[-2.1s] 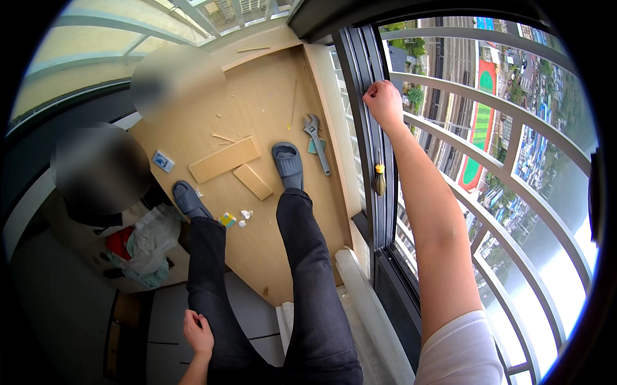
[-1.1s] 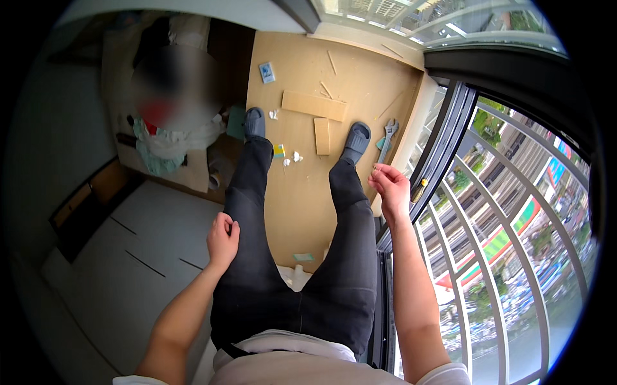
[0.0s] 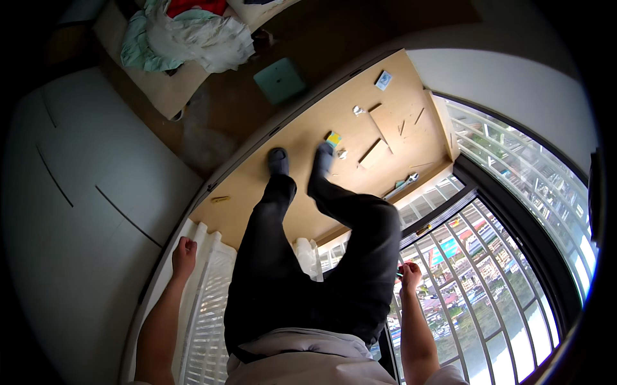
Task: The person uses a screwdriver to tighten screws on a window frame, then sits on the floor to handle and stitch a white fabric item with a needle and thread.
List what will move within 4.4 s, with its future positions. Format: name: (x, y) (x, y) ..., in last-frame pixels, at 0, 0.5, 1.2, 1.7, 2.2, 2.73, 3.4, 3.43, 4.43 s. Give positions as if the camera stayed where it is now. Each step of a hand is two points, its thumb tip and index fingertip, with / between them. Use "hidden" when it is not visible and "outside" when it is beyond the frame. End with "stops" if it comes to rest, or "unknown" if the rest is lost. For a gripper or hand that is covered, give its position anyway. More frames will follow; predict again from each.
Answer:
left hand: (195, 242)/(191, 243) (193, 162)/(189, 165) (213, 58)/(208, 58) (190, 40)/(188, 39) (125, 41)/(122, 43) (181, 106)/(181, 105) (189, 93)/(189, 95) (187, 92)/(187, 94) (197, 41)/(200, 31)
right hand: (406, 264)/(404, 264) (434, 142)/(431, 142) (444, 145)/(443, 145) (332, 154)/(328, 155) (295, 139)/(295, 140) (302, 134)/(301, 134) (249, 106)/(249, 106) (249, 104)/(249, 104) (250, 51)/(250, 51)

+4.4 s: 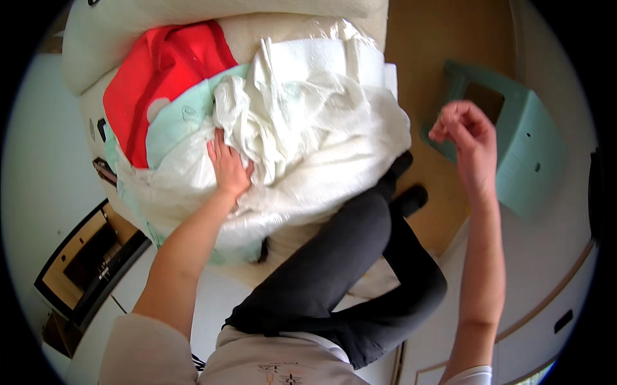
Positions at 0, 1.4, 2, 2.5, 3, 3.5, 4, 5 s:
white sheer curtain: (304, 140) (218, 214) (262, 199) (284, 168) (274, 232) (285, 163) (299, 184) (300, 207)
left hand: (252, 159)/(234, 135) (181, 240)/(170, 219) (219, 260)/(224, 245) (239, 149)/(240, 109) (239, 325)/(256, 336) (331, 91)/(313, 73) (444, 187)/(451, 151) (245, 295)/(243, 297)
right hand: (448, 116)/(445, 117) (240, 314)/(207, 346) (318, 282)/(322, 274) (374, 304)/(376, 301) (387, 303)/(389, 302) (379, 302)/(379, 300) (386, 315)/(385, 314) (317, 280)/(325, 279)

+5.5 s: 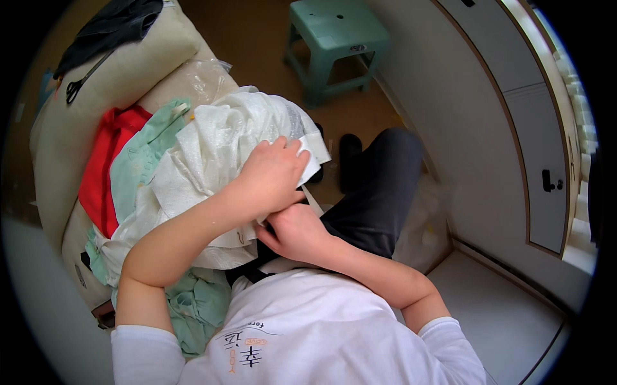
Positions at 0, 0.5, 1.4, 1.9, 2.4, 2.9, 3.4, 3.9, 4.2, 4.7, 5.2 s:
white sheer curtain: (217, 168) (232, 165) (208, 184) (199, 190) (203, 187) (189, 186) (185, 189) (196, 185) (200, 183) (210, 176) (245, 148)
metal curtain hook: hidden (307, 159) (251, 249) (260, 268) (252, 252) (244, 234) (249, 225) hidden hidden hidden hidden
left hand: (294, 186)/(295, 166) (258, 187)/(264, 182) (240, 238)/(238, 226) (246, 261)/(233, 258) (249, 255)/(243, 255) (242, 233)/(230, 203) (242, 238)/(235, 225) (261, 236)/(245, 221) (272, 237)/(254, 219) (271, 215)/(256, 210) (289, 226)/(276, 228)
right hand: (261, 231)/(276, 227) (321, 153)/(318, 166) (274, 257)/(269, 250) (278, 261)/(268, 250) (292, 251)/(295, 248) (264, 235)/(263, 226) (270, 229)/(265, 222) (280, 228)/(275, 218) (291, 227)/(292, 218) (286, 217)/(291, 211) (288, 230)/(292, 224)

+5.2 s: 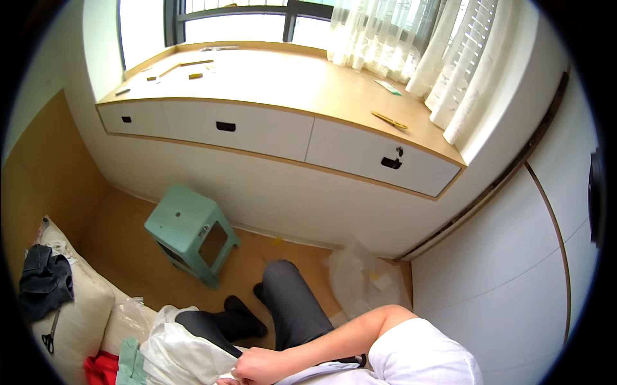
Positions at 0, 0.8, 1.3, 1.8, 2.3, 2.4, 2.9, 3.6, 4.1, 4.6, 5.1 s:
white sheer curtain: (183, 354) (180, 353) (180, 353) (190, 378) (188, 378) (186, 377) (189, 379) (194, 380) (194, 378) (195, 379) (199, 381)
left hand: (244, 380)/outside (255, 384)/(243, 378) outside outside outside outside outside outside outside outside outside
right hand: (249, 382)/(249, 377) outside/(254, 378) outside (256, 383)/(258, 379) outside outside outside outside outside outside outside

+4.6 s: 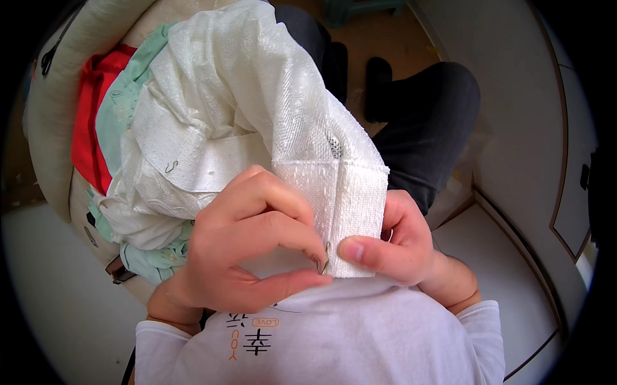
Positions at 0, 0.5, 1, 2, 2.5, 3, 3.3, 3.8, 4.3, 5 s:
white sheer curtain: (236, 120) (237, 125) (236, 126) (246, 124) (255, 114) (275, 74) (271, 65) (230, 111) (229, 117) (231, 121)
metal curtain hook: hidden hidden hidden (344, 246) (548, 197) hidden hidden hidden hidden hidden
metal curtain hook: (325, 258) (325, 272) (300, 275) (334, 217) (343, 210) hidden hidden hidden hidden hidden
metal curtain hook: hidden hidden hidden hidden hidden hidden hidden (361, 190) (347, 185) (330, 199)
left hand: (317, 276)/(313, 256) (329, 283)/(322, 271) (301, 252)/(303, 258) (321, 252)/(332, 248) (302, 202)/(293, 164) (309, 171)/(316, 156) (314, 173)/(336, 158) (379, 144)/(399, 95) (347, 196)/(329, 195) (330, 208)/(314, 223)
right hand: (340, 250)/(319, 232) (339, 267)/(330, 265) (326, 289)/(319, 283) (328, 164)/(294, 196) (338, 171)/(324, 221) unknown

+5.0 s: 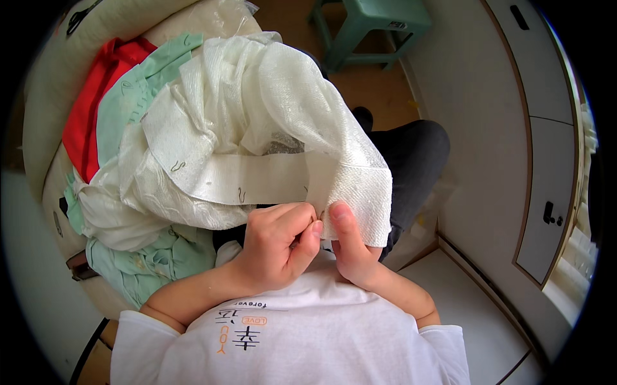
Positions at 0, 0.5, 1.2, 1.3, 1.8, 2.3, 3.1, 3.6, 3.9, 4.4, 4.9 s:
white sheer curtain: (246, 140) (245, 139) (261, 126) (260, 123) (262, 133) (269, 120) (231, 119) (234, 129) (234, 131) (243, 133) (252, 136)
metal curtain hook: (318, 217) (292, 181) hidden hidden hidden hidden hidden hidden hidden hidden hidden
metal curtain hook: (308, 192) hidden hidden hidden hidden hidden (275, 205) (284, 210) (289, 214) (286, 212) (282, 223)
left hand: (317, 224)/(302, 236) (284, 188)/(278, 217) (317, 249)/(300, 238) (302, 244)/(289, 236) (243, 180)/(262, 166) (238, 184)/(249, 171) (268, 204)/(268, 193) (291, 220)/(275, 230) (287, 221)/(279, 235) (282, 211)/(274, 226) (282, 223)/(273, 235)
right hand: (336, 208)/(328, 193) (319, 232)/(307, 199) (338, 183)/(320, 193) (337, 187)/(323, 203) (392, 198)/(387, 225) (581, 164)/(575, 166) (308, 191)/(295, 177) (303, 208)/(301, 184) (304, 211)/(304, 192) (298, 227)/(295, 212) (305, 228)/(302, 203)

